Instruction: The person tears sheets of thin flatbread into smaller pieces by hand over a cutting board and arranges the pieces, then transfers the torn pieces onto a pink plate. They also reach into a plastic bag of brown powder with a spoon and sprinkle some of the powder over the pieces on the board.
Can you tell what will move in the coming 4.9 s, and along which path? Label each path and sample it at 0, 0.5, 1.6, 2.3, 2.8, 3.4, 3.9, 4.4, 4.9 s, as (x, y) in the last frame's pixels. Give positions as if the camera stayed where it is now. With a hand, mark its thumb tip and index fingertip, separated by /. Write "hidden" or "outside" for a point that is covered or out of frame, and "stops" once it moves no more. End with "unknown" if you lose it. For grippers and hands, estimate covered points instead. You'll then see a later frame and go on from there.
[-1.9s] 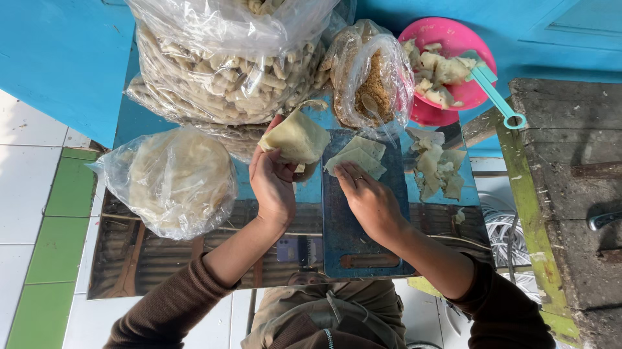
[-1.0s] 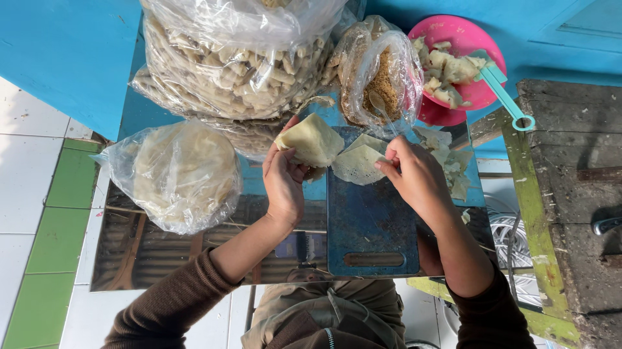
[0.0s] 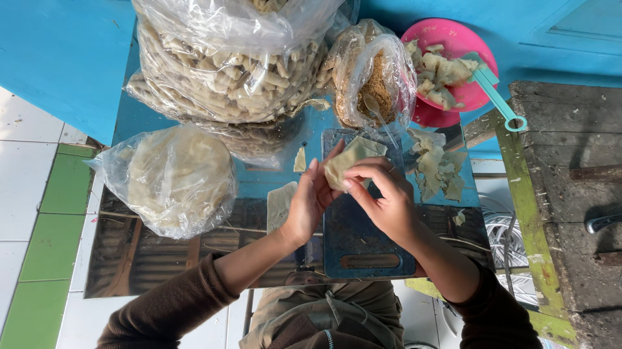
stack of thin flatbread sheets: (342, 168) (344, 169) (334, 160) (338, 166) (341, 169) (335, 156) (307, 143) (300, 140) (308, 146)
thin flatbread sheet: hidden hidden hidden hidden (369, 166) (432, 155) (360, 168) (344, 191) (355, 172)
left hand: (313, 159)/(342, 142) (342, 185)/(354, 165) (299, 155)/(321, 136) (351, 186)/(331, 133) (352, 187)/(353, 154) (330, 152)/(340, 156) (292, 138)/(308, 140) (285, 141)/(300, 143) (295, 145)/(311, 146)
right hand: (347, 181)/(351, 173) (351, 185)/(351, 174) (365, 170)/(370, 137) (364, 175)/(362, 153) (390, 159)/(385, 154) (468, 139)/(464, 137) (369, 167)/(373, 136) (364, 174)/(370, 136) (370, 164)/(381, 130)

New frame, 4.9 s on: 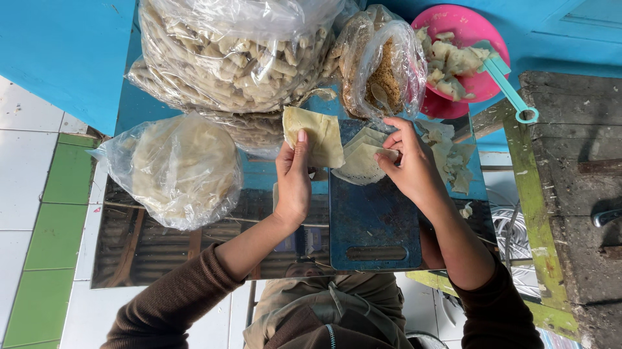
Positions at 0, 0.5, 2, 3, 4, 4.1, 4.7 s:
stack of thin flatbread sheets: (314, 137) (338, 152) (283, 96) (351, 165) (340, 156) (343, 156) (350, 174)
left hand: (301, 136)/(317, 137) (338, 149)/(338, 147) (265, 120)/(255, 102) (359, 186)/(369, 167) (317, 154)/(329, 150) (318, 149)/(330, 150) (335, 161)/(345, 165)
right hand: (376, 156)/(387, 121) (376, 149)/(382, 143) (347, 176)/(341, 158) (363, 175)/(366, 170) (367, 170)/(381, 145) (374, 162)/(387, 130) (369, 173)/(378, 169)

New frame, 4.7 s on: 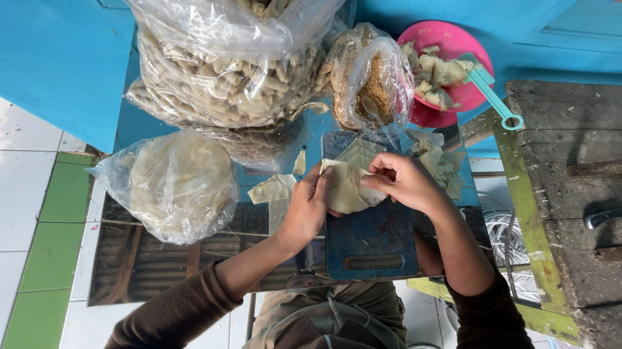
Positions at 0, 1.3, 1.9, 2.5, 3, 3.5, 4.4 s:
stack of thin flatbread sheets: (345, 184) (344, 173) (352, 176) (325, 170) (326, 163) (335, 174) (319, 155)
thin flatbread sheet: hidden hidden hidden (365, 168) (390, 166) (350, 193) (361, 191)
left hand: (329, 171)/(340, 175) (332, 188)/(332, 208) (345, 198)/(359, 172) (309, 168)/(325, 173) (301, 167)/(317, 163) (309, 173)/(325, 174) (301, 165)/(318, 157)
right hand: (363, 182)/(372, 178) (353, 186)/(358, 178) (357, 192)/(362, 181) (394, 161)/(388, 156) (399, 167)/(400, 155) (353, 186)/(358, 152) (375, 186)/(386, 162)

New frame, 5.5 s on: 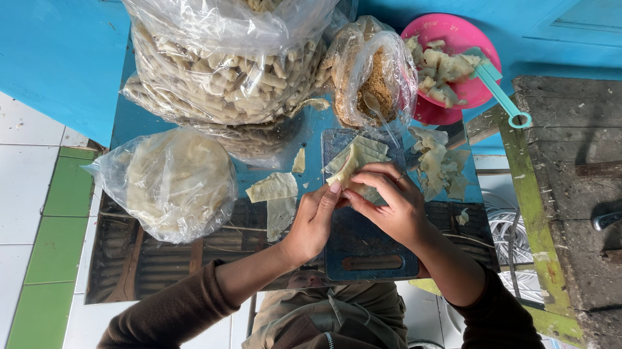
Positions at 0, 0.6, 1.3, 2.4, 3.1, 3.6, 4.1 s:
stack of thin flatbread sheets: (345, 172) (348, 173) (327, 170) (317, 153) (349, 184) (324, 161) (327, 163)
thin flatbread sheet: hidden hidden (362, 170) (440, 135) (359, 207) (362, 203) (365, 201)
left hand: (334, 184)/(353, 195) (350, 191)/(357, 179) (310, 165)/(326, 171) (290, 152)/(308, 150) (337, 173)/(339, 187) (304, 156)/(319, 168) (313, 159)/(330, 171)
right hand: (348, 192)/(356, 177) (357, 192)/(362, 179) (384, 165)/(381, 160) (467, 137)/(464, 135) (368, 197)/(368, 168) (378, 195)/(384, 192) (380, 194)/(391, 178)

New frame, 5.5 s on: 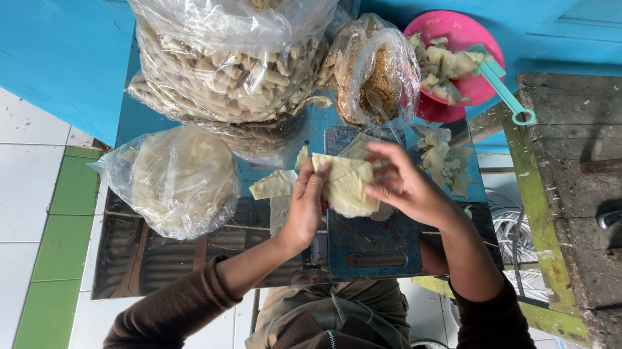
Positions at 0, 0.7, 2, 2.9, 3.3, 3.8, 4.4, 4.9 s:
stack of thin flatbread sheets: (345, 182) (332, 170) (355, 165) (358, 182) (353, 167) (342, 172) (344, 161) (364, 186)
thin flatbread sheet: hidden hidden hidden hidden (373, 165) (368, 165) (361, 182) (367, 217)
left hand: (321, 169)/(333, 167) (317, 161)/(324, 161) (350, 188)/(356, 179) (352, 194)/(352, 181) (341, 178)/(341, 179) (333, 165)/(351, 165) (320, 159)/(344, 155) (353, 180)/(359, 178)
right hand: (367, 192)/(365, 149) (371, 202)/(380, 174) (361, 184)/(370, 172) (367, 184)/(368, 175) (388, 167)/(382, 163) (393, 161)/(387, 155) (377, 186)/(373, 169) (389, 209)/(396, 183)

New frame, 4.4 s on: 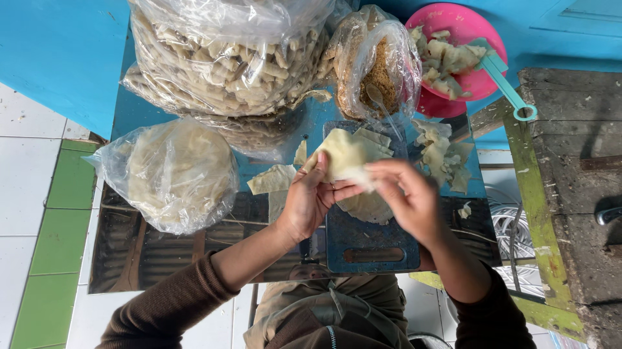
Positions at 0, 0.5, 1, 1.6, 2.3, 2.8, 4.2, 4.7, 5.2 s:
stack of thin flatbread sheets: (343, 156) (363, 181) (342, 156) (368, 170) (382, 187) (354, 179) (342, 160) (332, 146) (355, 202)
thin flatbread sheet: (361, 177) (366, 212) (363, 214) (363, 224) (363, 224) (363, 224) (363, 224) hidden hidden
thin flatbread sheet: hidden hidden hidden hidden hidden (381, 190) (415, 222) (359, 217) (364, 226)
left hand: (319, 154)/(343, 150) (352, 175)/(358, 173) (326, 153)/(344, 152) (342, 165)/(370, 171) (375, 210)/(388, 178) (348, 170)/(351, 184) (319, 145)/(330, 156) (340, 142)/(339, 142) (349, 205)/(363, 191)
right hand: (376, 181)/(372, 165) (388, 204)/(395, 179) (384, 205)/(388, 203) (363, 209)/(373, 194) (383, 203)/(382, 194) (403, 195)/(400, 183) (416, 220)/(417, 208) (378, 208)/(387, 190) (380, 212)/(387, 176)

